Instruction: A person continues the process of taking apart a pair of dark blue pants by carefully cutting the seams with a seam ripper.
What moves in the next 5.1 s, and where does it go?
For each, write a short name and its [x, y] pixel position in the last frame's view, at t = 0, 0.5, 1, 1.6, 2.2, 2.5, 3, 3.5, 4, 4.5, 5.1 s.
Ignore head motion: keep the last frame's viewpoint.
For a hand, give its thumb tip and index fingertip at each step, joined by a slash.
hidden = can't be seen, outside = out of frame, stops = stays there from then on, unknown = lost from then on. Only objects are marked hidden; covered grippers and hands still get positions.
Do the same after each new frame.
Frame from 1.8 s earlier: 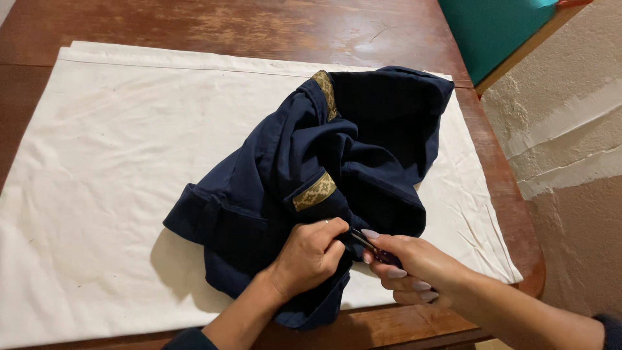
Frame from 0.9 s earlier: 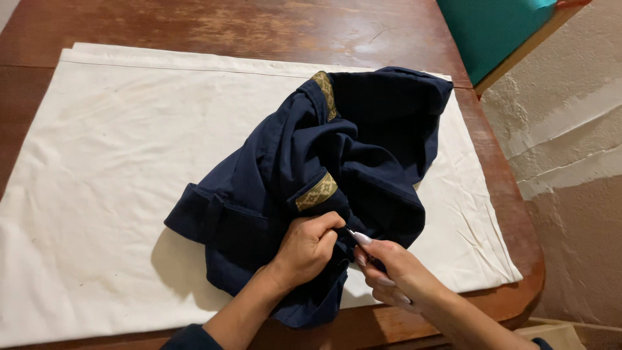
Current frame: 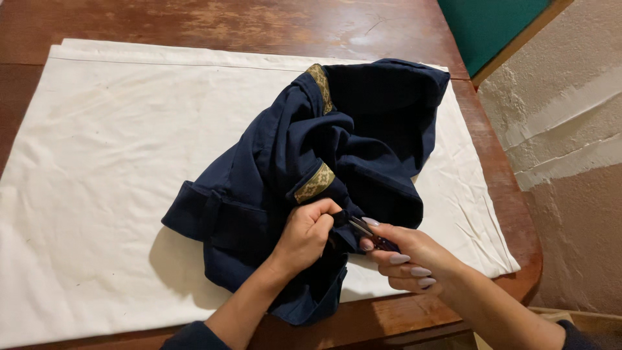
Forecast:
dark blue pants with gold trim: [313, 179] [313, 179] [313, 179] [312, 178] [312, 178] [310, 170] [325, 153] [324, 169] [330, 180] [329, 166] [324, 182]
purple thread snips: [382, 242] [382, 244] [379, 240] [376, 250] [383, 237] [402, 235] [376, 229] [367, 223] [411, 220] [405, 221] [380, 232]
left hand: [328, 218]/[340, 227] [330, 219]/[343, 227] [331, 220]/[342, 226] [329, 220]/[343, 226] [331, 215]/[344, 223] [351, 211]/[338, 206] [339, 201]/[320, 222] [354, 236]/[339, 240] [379, 220]/[369, 234] [368, 218]/[364, 219] [357, 230]/[350, 239]
right hand: [370, 223]/[369, 246] [369, 225]/[369, 248] [365, 218]/[365, 245] [362, 229]/[365, 254] [371, 219]/[373, 239] [394, 202]/[388, 239] [350, 232]/[365, 233] [352, 224]/[352, 225] [387, 216]/[398, 224] [385, 222]/[391, 228] [359, 227]/[365, 229]

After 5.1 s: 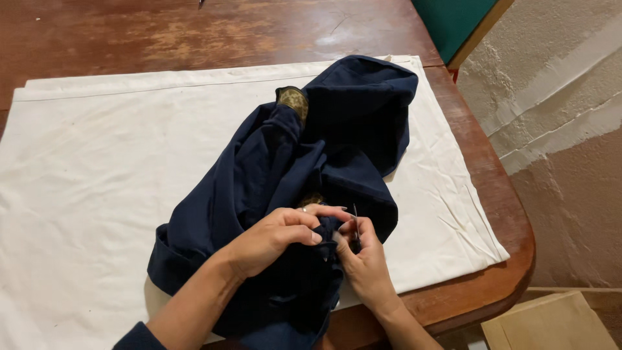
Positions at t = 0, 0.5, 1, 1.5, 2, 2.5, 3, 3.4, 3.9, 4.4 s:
purple thread snips: [357, 235] [380, 233] [366, 226] [367, 221] [381, 253] [381, 262] [382, 259] stops
left hand: [320, 240]/[311, 251] [326, 242]/[326, 255] [318, 243]/[322, 249] [318, 243]/[322, 250] [321, 241]/[320, 252] [323, 241]/[330, 252] [328, 240]/[333, 253] [328, 238]/[337, 254] [327, 238]/[338, 252] [327, 237]/[329, 254]
right hand: [335, 233]/[342, 234] [377, 237]/[360, 243] [333, 239]/[346, 221] [335, 235]/[346, 215] [374, 217]/[350, 260] [354, 237]/[362, 271] [354, 236]/[361, 270] [352, 235]/[360, 267] [352, 234]/[363, 259] [354, 233]/[365, 260]

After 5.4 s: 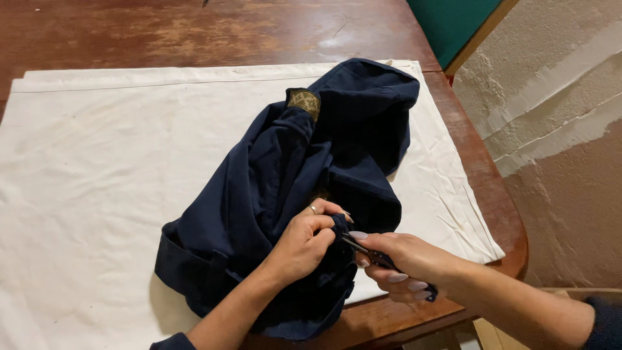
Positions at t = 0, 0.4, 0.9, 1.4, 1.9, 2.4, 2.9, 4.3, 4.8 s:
purple thread snips: [380, 259] [381, 254] [381, 254] [381, 260] [382, 263] [380, 258] [382, 265] [368, 243] [341, 269]
left hand: [328, 231]/[344, 238] [330, 234]/[349, 237] [336, 237]/[348, 240] [333, 237]/[344, 243] [328, 233]/[348, 239] [332, 237]/[346, 241] [329, 235]/[348, 238] [213, 223]/[224, 194] [161, 173]/[147, 138]
right hand: [357, 235]/[366, 264] [355, 227]/[368, 260] [354, 228]/[370, 259] [350, 230]/[373, 261] [362, 236]/[369, 270] [357, 233]/[366, 262] [360, 242]/[377, 269] [335, 252]/[352, 247] [326, 280]/[331, 277]

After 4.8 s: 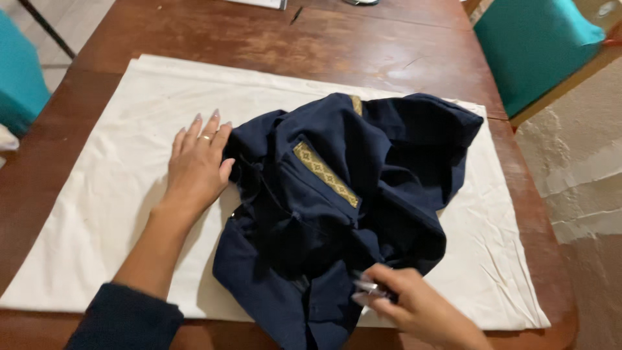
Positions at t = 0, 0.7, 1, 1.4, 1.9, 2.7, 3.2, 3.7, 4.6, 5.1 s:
dark blue pants with gold trim: [335, 204] [326, 203] [339, 185] [340, 199] stops
purple thread snips: [377, 290] [363, 132] [490, 136] [420, 161] [435, 206] [427, 211] [425, 213] [425, 214] [354, 243] [347, 248]
left hand: [229, 162]/[228, 129] [272, 213]/[271, 237] [264, 119]/[253, 145] [277, 150]/[270, 145] unknown
right hand: [360, 297]/[366, 296] [351, 140]/[360, 140] [476, 103]/[482, 111] [410, 158]/[422, 160] [411, 189]/[414, 194] [403, 195]/[407, 200] [401, 196]/[405, 202] [401, 197]/[404, 202] [360, 213]/[331, 227] [343, 220]/[323, 242]

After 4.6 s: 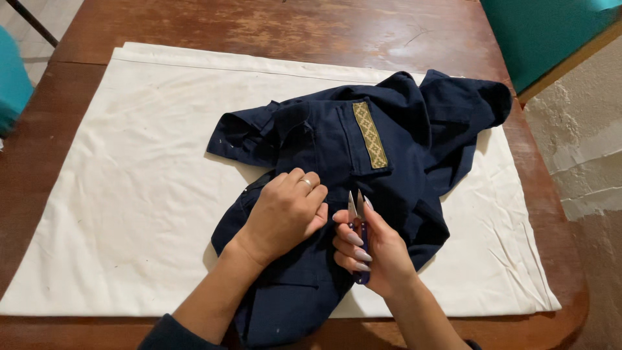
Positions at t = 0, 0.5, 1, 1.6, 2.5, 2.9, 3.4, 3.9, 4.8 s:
purple thread snips: [360, 233] [352, 239] [348, 237] [346, 237] [347, 234] [345, 227] [344, 228] [342, 226] [361, 243]
left hand: [320, 202]/[315, 201] [311, 196]/[312, 199] [313, 202]/[312, 205] [311, 202]/[312, 205] [308, 203]/[310, 208] [315, 205]/[316, 204] [313, 205]/[313, 206] [313, 207]/[314, 207] [319, 224]/[309, 198]
right hand: [364, 202]/[335, 218] [347, 210]/[327, 234] [339, 207]/[324, 236] [336, 207]/[325, 234] [336, 206]/[330, 234] [332, 203]/[335, 221] [333, 205]/[334, 224] [329, 202]/[330, 224] [352, 211]/[341, 246]

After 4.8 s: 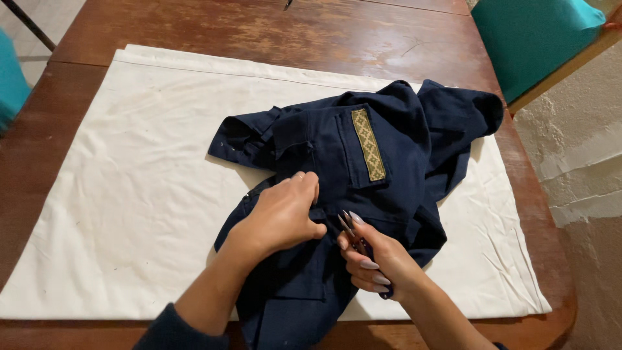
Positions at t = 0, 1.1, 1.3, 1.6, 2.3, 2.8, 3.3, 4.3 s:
purple thread snips: [362, 246] [351, 251] [351, 251] [349, 251] [349, 249] [350, 253] [353, 257] [347, 247]
left hand: [320, 228]/[309, 202] [316, 222]/[316, 225] [316, 225]/[316, 223] [316, 225]/[316, 224] [317, 225]/[316, 224] [316, 224]/[317, 226] [311, 220]/[312, 223] [309, 224]/[311, 224]
right hand: [353, 215]/[342, 249] [337, 226]/[330, 255] [337, 226]/[328, 255] [337, 229]/[331, 255] [335, 224]/[332, 253] [336, 229]/[338, 255] [336, 229]/[335, 260] [328, 218]/[332, 250]

